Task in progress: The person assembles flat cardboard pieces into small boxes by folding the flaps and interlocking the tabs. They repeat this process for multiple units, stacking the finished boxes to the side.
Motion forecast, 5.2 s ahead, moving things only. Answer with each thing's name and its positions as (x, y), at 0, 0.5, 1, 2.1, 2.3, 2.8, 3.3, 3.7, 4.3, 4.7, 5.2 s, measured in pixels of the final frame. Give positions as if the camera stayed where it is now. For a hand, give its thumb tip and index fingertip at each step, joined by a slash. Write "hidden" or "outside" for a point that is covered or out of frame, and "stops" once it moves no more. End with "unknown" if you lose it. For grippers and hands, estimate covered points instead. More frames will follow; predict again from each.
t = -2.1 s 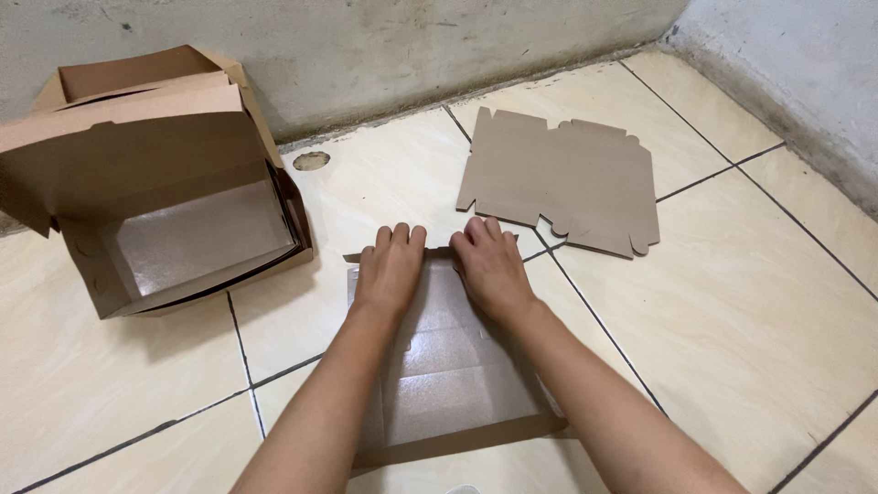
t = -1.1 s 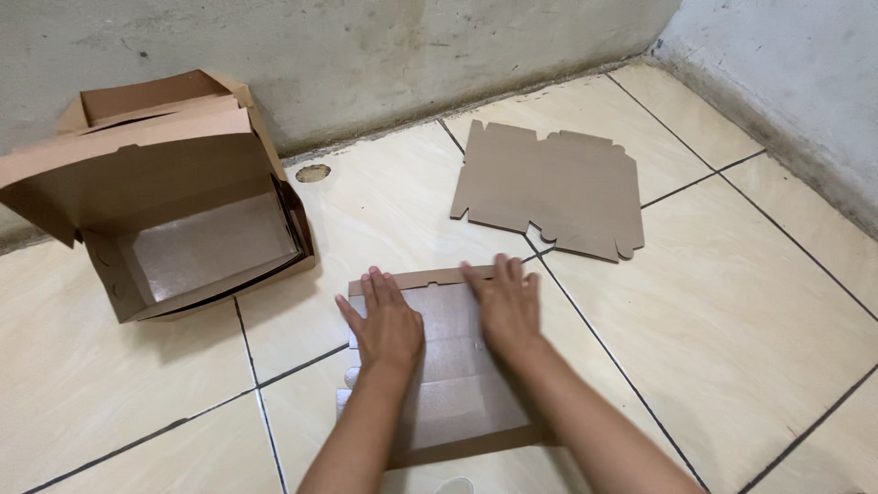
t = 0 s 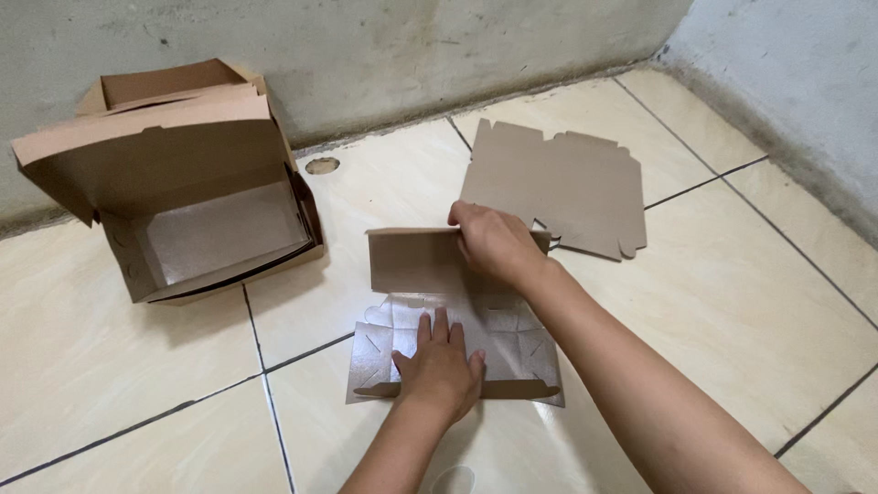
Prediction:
brown cardboard box blank with glossy inner side: (456, 313) (453, 329) (461, 339) (459, 313) (460, 315) (457, 325) (450, 347) stops
left hand: (479, 355)/(455, 326) (474, 365)/(457, 338) (439, 413)/(434, 414) (478, 335)/(470, 298) (481, 333)/(471, 295) (481, 335)/(471, 297) (472, 380)/(460, 376) (449, 318)/(448, 290) (443, 329)/(440, 285) (432, 327)/(423, 285) (428, 314)/(426, 277)
right hand: (466, 233)/(462, 226) (463, 356)/(453, 330) (470, 383)/(456, 336) (475, 235)/(473, 222) (478, 236)/(475, 229) (484, 254)/(475, 253) (474, 341)/(467, 330) (461, 363)/(456, 321) (460, 324)/(465, 286) (487, 321)/(496, 287) (484, 314)/(489, 278)

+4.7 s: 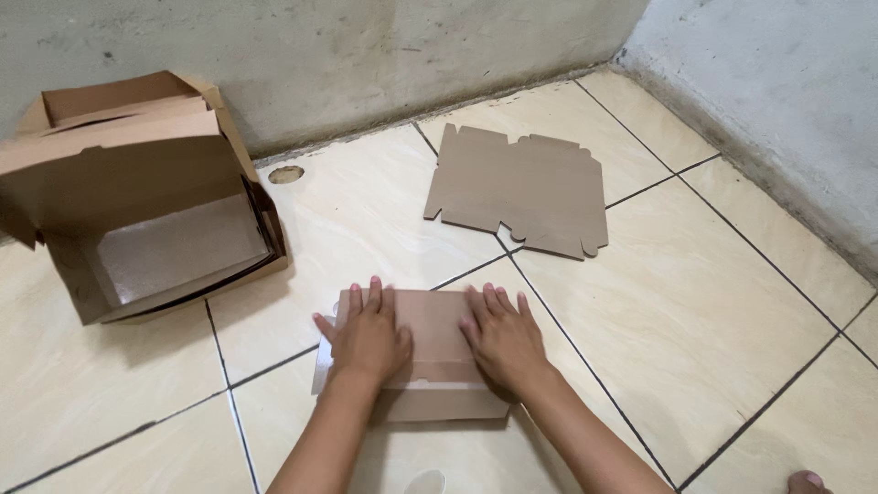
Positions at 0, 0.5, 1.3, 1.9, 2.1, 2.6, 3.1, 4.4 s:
brown cardboard box blank with glossy inner side: (427, 351) (430, 346) (422, 348) (422, 338) (428, 355) (440, 334) (447, 316) (416, 316)
left hand: (405, 329)/(396, 287) (401, 316)/(398, 279) (439, 400)/(426, 372) (458, 363)/(433, 330) (463, 417)/(437, 363) (428, 426)/(391, 381) (342, 298)/(346, 287) (433, 324)/(405, 284)
right hand: (460, 321)/(468, 287) (456, 314)/(461, 278) (468, 313)/(448, 272) (474, 357)/(451, 331) (477, 404)/(457, 373) (525, 308)/(510, 290) (538, 396)/(582, 432) (433, 256)/(416, 243)

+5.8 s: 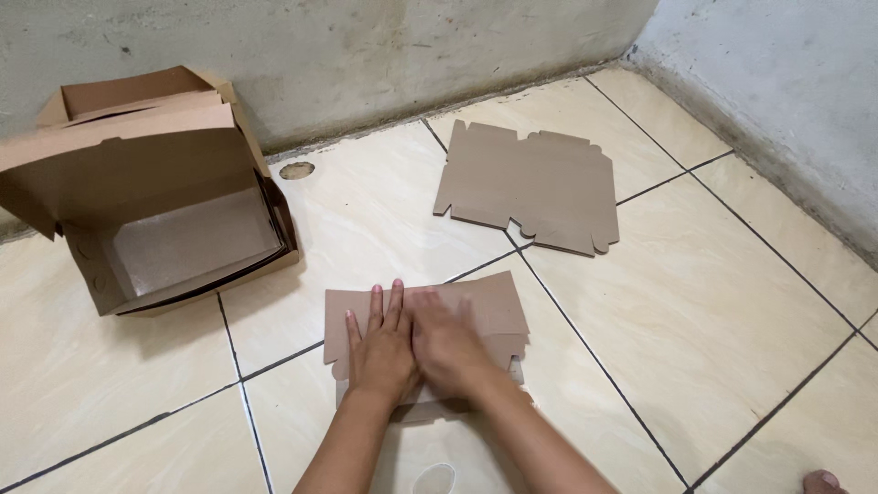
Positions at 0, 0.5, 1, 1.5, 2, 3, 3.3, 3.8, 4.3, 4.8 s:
brown cardboard box blank with glossy inner side: (428, 343) (426, 348) (425, 352) (438, 312) (480, 341) (505, 339) (506, 337) (511, 339) stops
left hand: (417, 339)/(408, 292) (399, 342)/(367, 295) (327, 350)/(297, 342) (379, 339)/(309, 307) (434, 417)/(415, 351) (444, 415)/(395, 311) (446, 415)/(398, 314) (447, 408)/(397, 302) (439, 389)/(383, 293) (437, 380)/(382, 292)
right hand: (419, 332)/(412, 292) (486, 328)/(480, 281) (439, 417)/(424, 328) (520, 249)/(517, 251) (549, 286)/(544, 258) (402, 284)/(388, 272) (390, 280)/(388, 271) (406, 306)/(388, 296) (429, 293)/(426, 268) (423, 292)/(412, 280)

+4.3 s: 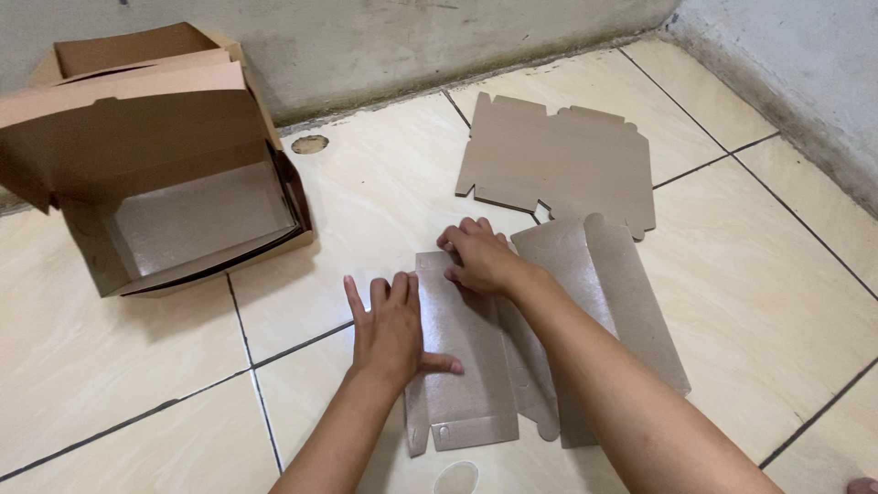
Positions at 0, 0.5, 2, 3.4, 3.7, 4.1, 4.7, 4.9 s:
brown cardboard box blank with glossy inner side: (535, 336) (537, 332) (504, 351) (493, 368) (488, 376) (484, 374) (488, 388) (489, 388)
left hand: (462, 379)/(403, 276) (459, 369)/(402, 275) (492, 347)/(456, 306) (504, 344)/(493, 294) (504, 345)/(489, 290) (503, 346)/(505, 288) (498, 340)/(494, 292) (505, 353)/(498, 291)
right hand: (451, 276)/(447, 250) (445, 275)/(434, 262) (503, 266)/(506, 244) (530, 275)/(523, 247) (538, 307)/(533, 298) (536, 324)/(525, 294) (580, 309)/(560, 295) (583, 304)/(565, 267)

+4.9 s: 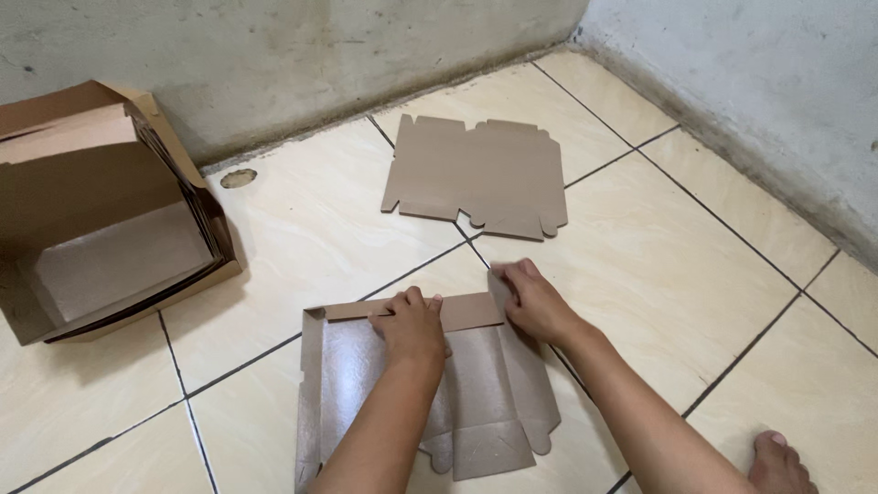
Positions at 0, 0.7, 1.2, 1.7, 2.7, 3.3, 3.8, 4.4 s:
brown cardboard box blank with glossy inner side: (431, 391) (372, 400) (365, 405) (364, 405) (444, 378) (509, 346) stops
left hand: (445, 357)/(436, 298) (427, 375)/(387, 314) (421, 384)/(442, 292) (422, 381)/(443, 296) (436, 311)/(394, 316) (411, 350)/(404, 312) (411, 346)/(404, 310) (407, 353)/(401, 296)
right hand: (510, 302)/(492, 269) (463, 293)/(463, 284) (464, 325)/(461, 316) (476, 318)/(451, 299) (437, 348)/(460, 312) (426, 278)/(425, 265) (411, 289)/(409, 286) (427, 307)/(413, 293)

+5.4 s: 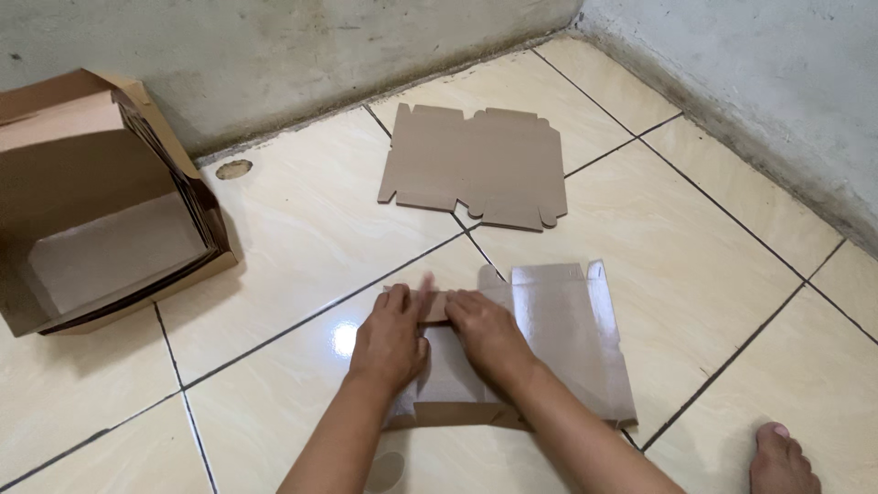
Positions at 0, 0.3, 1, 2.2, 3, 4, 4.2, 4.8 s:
brown cardboard box blank with glossy inner side: (505, 350) (499, 352) (475, 355) (434, 346) stops
left hand: (420, 343)/(419, 282) (414, 331)/(423, 290) (435, 335)/(403, 282) (390, 332)/(406, 288) (386, 332)/(403, 285) (386, 328)/(402, 285) (388, 326)/(404, 286) (383, 320)/(396, 287)
right hand: (458, 315)/(448, 303) (455, 327)/(439, 298) (473, 287)/(470, 267) (470, 296)/(447, 283) (475, 295)/(472, 270) (484, 309)/(467, 280) (482, 313)/(460, 282) (526, 317)/(508, 286)

